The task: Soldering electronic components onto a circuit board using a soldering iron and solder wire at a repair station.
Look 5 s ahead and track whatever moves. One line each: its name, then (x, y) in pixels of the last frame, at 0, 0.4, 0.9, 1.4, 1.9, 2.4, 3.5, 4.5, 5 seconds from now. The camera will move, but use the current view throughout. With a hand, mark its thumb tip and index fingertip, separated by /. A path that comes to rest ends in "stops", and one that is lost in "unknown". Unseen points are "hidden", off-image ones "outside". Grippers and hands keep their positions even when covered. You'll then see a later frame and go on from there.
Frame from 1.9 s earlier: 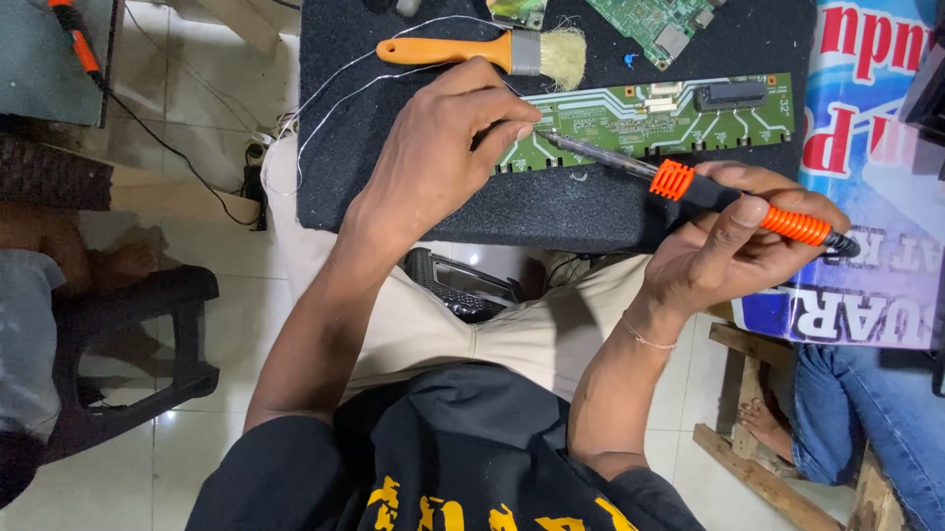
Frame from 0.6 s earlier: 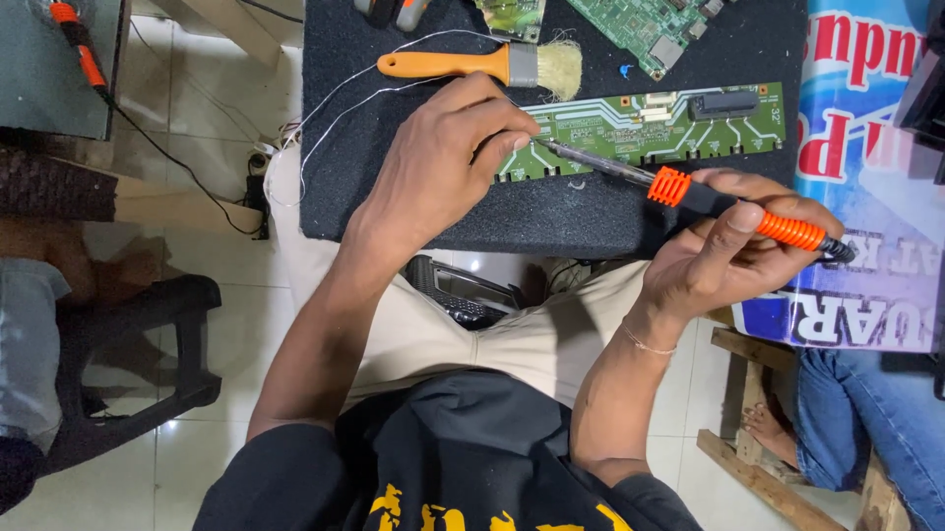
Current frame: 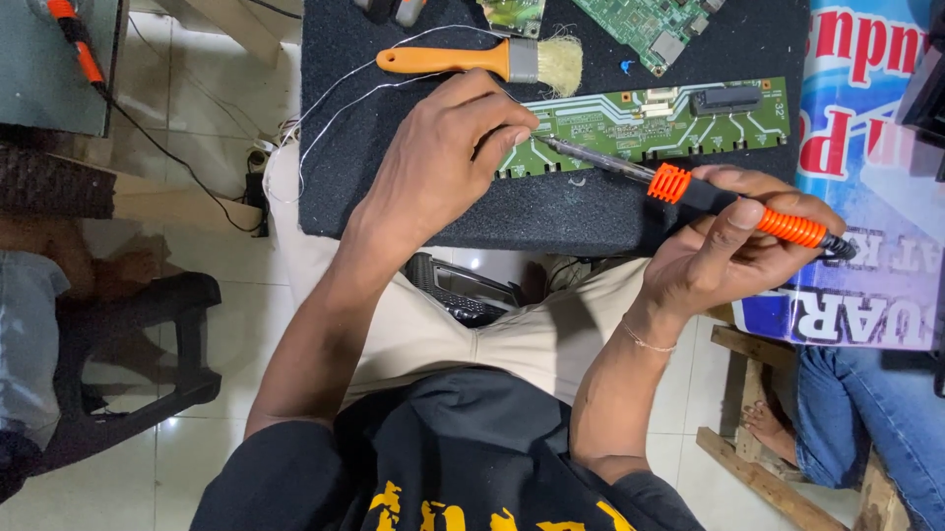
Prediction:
left hand: (518, 128)/(531, 126) (520, 129)/(531, 126) (520, 130)/(530, 127) (521, 130)/(533, 124) (522, 131)/(532, 123) (521, 130)/(533, 124) (525, 130)/(536, 120) (519, 124)/(536, 114) (514, 113)/(531, 86)

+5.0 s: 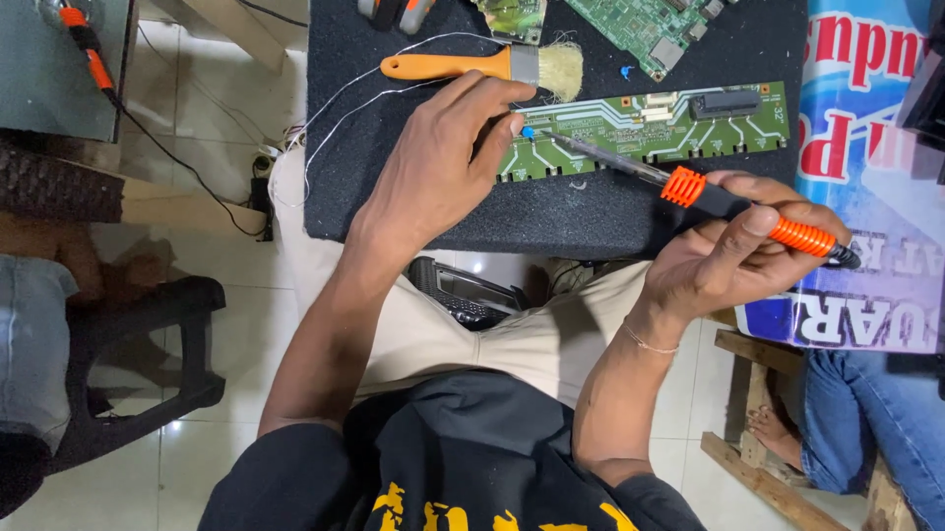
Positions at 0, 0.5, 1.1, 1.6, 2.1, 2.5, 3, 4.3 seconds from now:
orange and black soldering iron: (703, 195) (727, 191) (729, 188) (730, 190) (730, 190) (733, 191) (734, 191) (717, 189)
thin silver solder wire: (340, 122) (340, 122) (340, 122) (340, 122) (461, 38) (466, 35) (453, 16) (339, 152)
left hand: (515, 119)/(532, 93) (505, 111)/(522, 58) (427, 41)/(423, 37) (426, 25)/(417, 32) (435, 44)/(407, 59) (448, 30)/(424, 6) outside/(399, 22) (481, 112)/(478, 124)
right hand: (767, 210)/(776, 216) (806, 229)/(808, 222) (808, 227)/(807, 220) (808, 222)/(805, 220) (810, 222)/(809, 216) (809, 223)/(811, 218) (809, 221)/(812, 219) (790, 211)/(802, 215)

